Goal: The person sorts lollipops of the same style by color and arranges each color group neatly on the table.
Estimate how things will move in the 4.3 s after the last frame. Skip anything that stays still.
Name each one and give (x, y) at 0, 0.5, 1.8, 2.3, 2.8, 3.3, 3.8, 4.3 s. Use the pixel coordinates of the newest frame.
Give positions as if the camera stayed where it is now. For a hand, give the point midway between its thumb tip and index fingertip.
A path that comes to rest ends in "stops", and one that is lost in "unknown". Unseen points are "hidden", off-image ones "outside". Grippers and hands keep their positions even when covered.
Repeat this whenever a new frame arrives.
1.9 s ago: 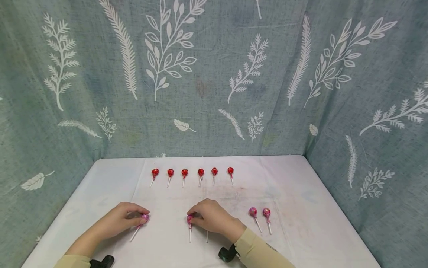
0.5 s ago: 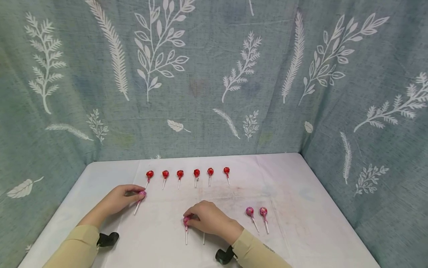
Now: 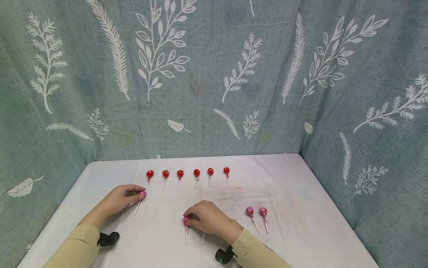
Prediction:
pink lollipop: (186, 223) (182, 213) (162, 196) stops
left hand: (138, 192) (138, 192) (139, 193) (139, 193) (138, 192) (137, 190) (148, 189) (163, 193)
right hand: (177, 220) (173, 210) (154, 192) (153, 193) (153, 193) (162, 190) (179, 190) (199, 192)

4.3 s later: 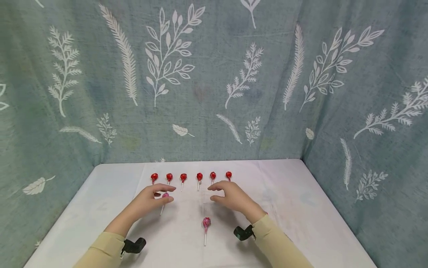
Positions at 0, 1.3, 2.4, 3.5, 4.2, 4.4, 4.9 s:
pink lollipop: (207, 224) (207, 224) (205, 225) (196, 209) (187, 197) stops
left hand: (167, 193) (196, 212) (201, 221) (191, 205) (183, 193) stops
right hand: (201, 193) (241, 205) (239, 213) stops

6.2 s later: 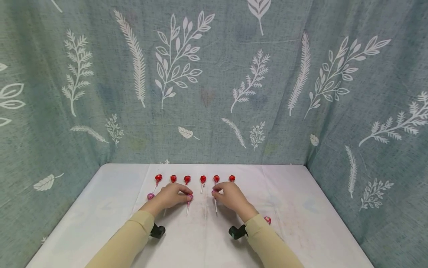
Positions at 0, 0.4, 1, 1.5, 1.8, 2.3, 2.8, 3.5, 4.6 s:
pink lollipop: (267, 220) (267, 220) (267, 220) (267, 220) (267, 220) (267, 220) (267, 220) (274, 228) (240, 203)
right hand: (204, 192) (198, 194) (199, 195) (202, 193) (211, 195) (236, 198) (255, 208) (256, 217) (229, 195)

